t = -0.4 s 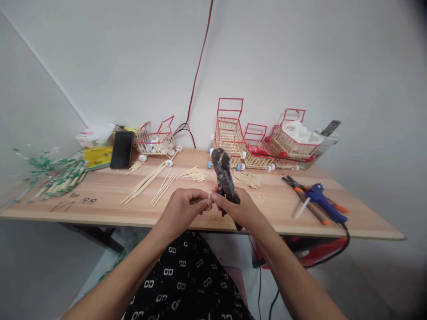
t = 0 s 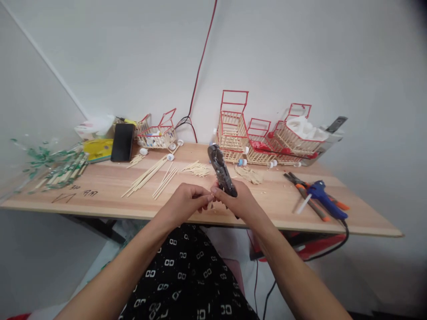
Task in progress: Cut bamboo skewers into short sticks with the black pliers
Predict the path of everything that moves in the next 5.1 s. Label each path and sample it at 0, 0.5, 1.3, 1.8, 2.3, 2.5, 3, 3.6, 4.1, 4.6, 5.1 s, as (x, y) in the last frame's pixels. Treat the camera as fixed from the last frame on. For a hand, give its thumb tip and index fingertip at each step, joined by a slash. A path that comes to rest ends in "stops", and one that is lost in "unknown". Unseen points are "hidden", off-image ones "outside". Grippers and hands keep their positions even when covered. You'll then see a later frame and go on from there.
black pliers: (222, 172) (219, 174) (222, 200) (223, 200) (228, 206) (229, 209) (231, 212) (246, 186) (269, 176) stops
short bamboo stick: (211, 196) (208, 198) (204, 195) (206, 198) (212, 205) (213, 207) (215, 210) (212, 203) (195, 162) hidden hidden
left hand: (215, 197)/(212, 208) (213, 203)/(212, 206) (208, 204)/(208, 205) (210, 208)/(211, 205) (215, 214)/(218, 209) (218, 217)/(220, 213) (219, 217)/(222, 212) (218, 209)/(217, 211) (193, 164)/(195, 166) (219, 174)/(221, 175) (226, 180)/(226, 182)
right hand: (213, 190)/(215, 191) (211, 188)/(213, 191) (223, 210)/(228, 229) (223, 213)/(233, 226) (228, 218)/(241, 231) (230, 220)/(242, 233) (231, 219)/(234, 228) (247, 181)/(241, 202) (276, 169)/(260, 183) (274, 169)/(260, 183) (268, 172)/(258, 182)

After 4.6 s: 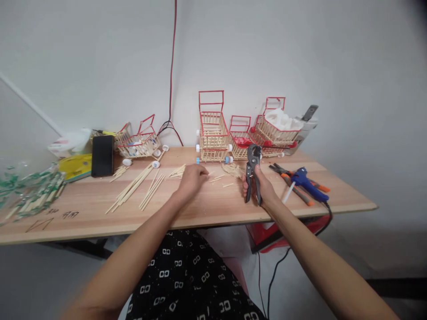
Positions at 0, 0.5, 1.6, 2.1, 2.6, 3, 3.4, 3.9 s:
black pliers: (252, 172) (253, 172) (227, 177) (224, 171) (228, 170) (226, 171) (224, 174) (218, 177)
short bamboo stick: hidden hidden (205, 179) (209, 185) (213, 187) (210, 189) (210, 191) (208, 195)
left hand: (205, 176)/(207, 177) (212, 181)/(212, 183) (212, 183)/(211, 187) (215, 191)/(213, 194) (214, 198)/(214, 194) (210, 197)/(214, 200) (214, 197)/(214, 200) (212, 199)/(214, 205)
right hand: (255, 164)/(244, 180) (249, 168)/(242, 178) (214, 179)/(213, 193) (211, 180)/(212, 183) (212, 178)/(216, 186) (210, 180)/(214, 187) (211, 186)/(213, 189) (209, 190)/(210, 192)

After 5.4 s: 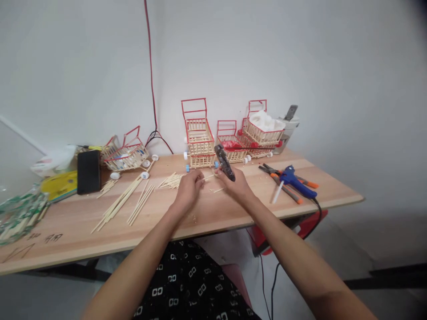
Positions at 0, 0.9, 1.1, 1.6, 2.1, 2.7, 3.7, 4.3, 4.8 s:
black pliers: (225, 164) (206, 169) (205, 170) (206, 170) (203, 172) (201, 176) (225, 160) (246, 157) (231, 163)
short bamboo stick: hidden (188, 176) (192, 178) (193, 183) (192, 187) (191, 193) hidden hidden (206, 181)
short bamboo stick: (218, 190) (218, 190) (218, 190) (218, 190) (218, 190) (218, 190) (218, 190) (223, 190) (208, 183)
left hand: (202, 181)/(204, 184) (190, 180)/(191, 183) (193, 185)/(193, 189) (197, 188)/(195, 193) (191, 193)/(195, 196) (193, 197)/(194, 203) (167, 182)/(169, 185) (215, 190)/(217, 193) (205, 185)/(203, 187)
right hand: (218, 172)/(217, 172) (195, 179)/(200, 186) (194, 179)/(202, 187) (194, 179)/(199, 187) (192, 182)/(196, 191) (190, 188)/(196, 195) (214, 165)/(214, 167) (235, 158)/(235, 162) (220, 167)/(218, 171)

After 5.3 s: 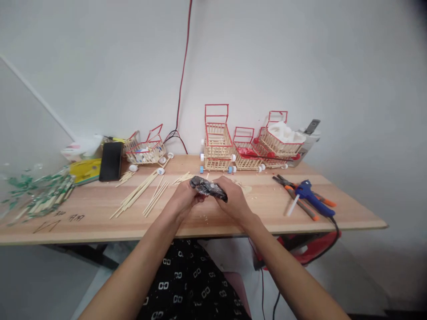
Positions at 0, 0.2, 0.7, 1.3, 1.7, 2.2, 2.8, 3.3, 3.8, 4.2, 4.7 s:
black pliers: (209, 188) (217, 177) (218, 180) (221, 179) (218, 178) (217, 181) (205, 177) (208, 170) stops
short bamboo stick: (206, 179) (198, 177) (206, 186) (208, 193) (206, 194) (206, 196) (197, 191) (194, 184) stops
short bamboo stick: (219, 186) (216, 186) (207, 187) (209, 193) (207, 194) (206, 197) hidden hidden hidden hidden hidden
left hand: (210, 185)/(204, 187) (204, 183)/(200, 189) (210, 191)/(205, 197) (209, 201)/(211, 198) (208, 200)/(209, 201) (209, 202)/(209, 206) (201, 195)/(201, 200) (195, 190)/(195, 195) stops
right hand: (215, 192)/(211, 190) (208, 188)/(209, 191) (208, 188)/(211, 195) (209, 186)/(212, 195) (206, 187)/(211, 198) (206, 190)/(211, 199) (197, 188)/(204, 194) (199, 179)/(198, 179) stops

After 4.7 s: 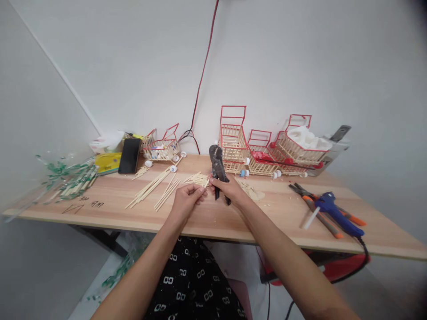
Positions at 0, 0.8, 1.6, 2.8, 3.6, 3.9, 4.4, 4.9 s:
black pliers: (218, 171) (222, 169) (213, 170) (270, 184) (259, 188) (251, 196) stops
short bamboo stick: (206, 184) (198, 176) hidden hidden hidden hidden hidden hidden
left hand: (206, 189)/(206, 194) (197, 176)/(200, 177) (140, 169)/(141, 168) (137, 166)/(138, 165) (136, 167)/(138, 166) (136, 167)/(140, 167) (135, 167)/(140, 168) (150, 170)/(154, 171)
right hand: (208, 179)/(210, 179) (211, 176)/(213, 178) (212, 175)/(211, 179) (265, 190)/(279, 188) (255, 190)/(271, 187) (253, 181)/(256, 180) unknown

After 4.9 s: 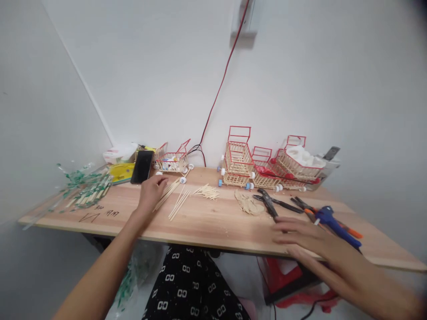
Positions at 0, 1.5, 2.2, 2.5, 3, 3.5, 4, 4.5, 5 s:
medium-length bamboo stick: hidden hidden hidden (173, 191) (158, 194) (150, 188) (147, 192) (144, 196) (186, 230)
long bamboo skewer: hidden hidden hidden hidden hidden hidden hidden (160, 186) (204, 214)
left hand: (167, 180)/(169, 180) (156, 199)/(158, 201) (155, 197)/(156, 200) (173, 194)/(169, 195) (162, 194)/(157, 195) (157, 193)/(153, 195) (150, 199)/(146, 203) (150, 200)/(143, 207) (201, 234)/(194, 242)
right hand: (285, 248)/(277, 252) (222, 186)/(221, 194) (222, 187)/(221, 195) (222, 186)/(221, 195) (221, 188)/(221, 196) (221, 189)/(221, 197) (221, 189)/(222, 197) (221, 188)/(221, 196) (207, 205)/(207, 213)

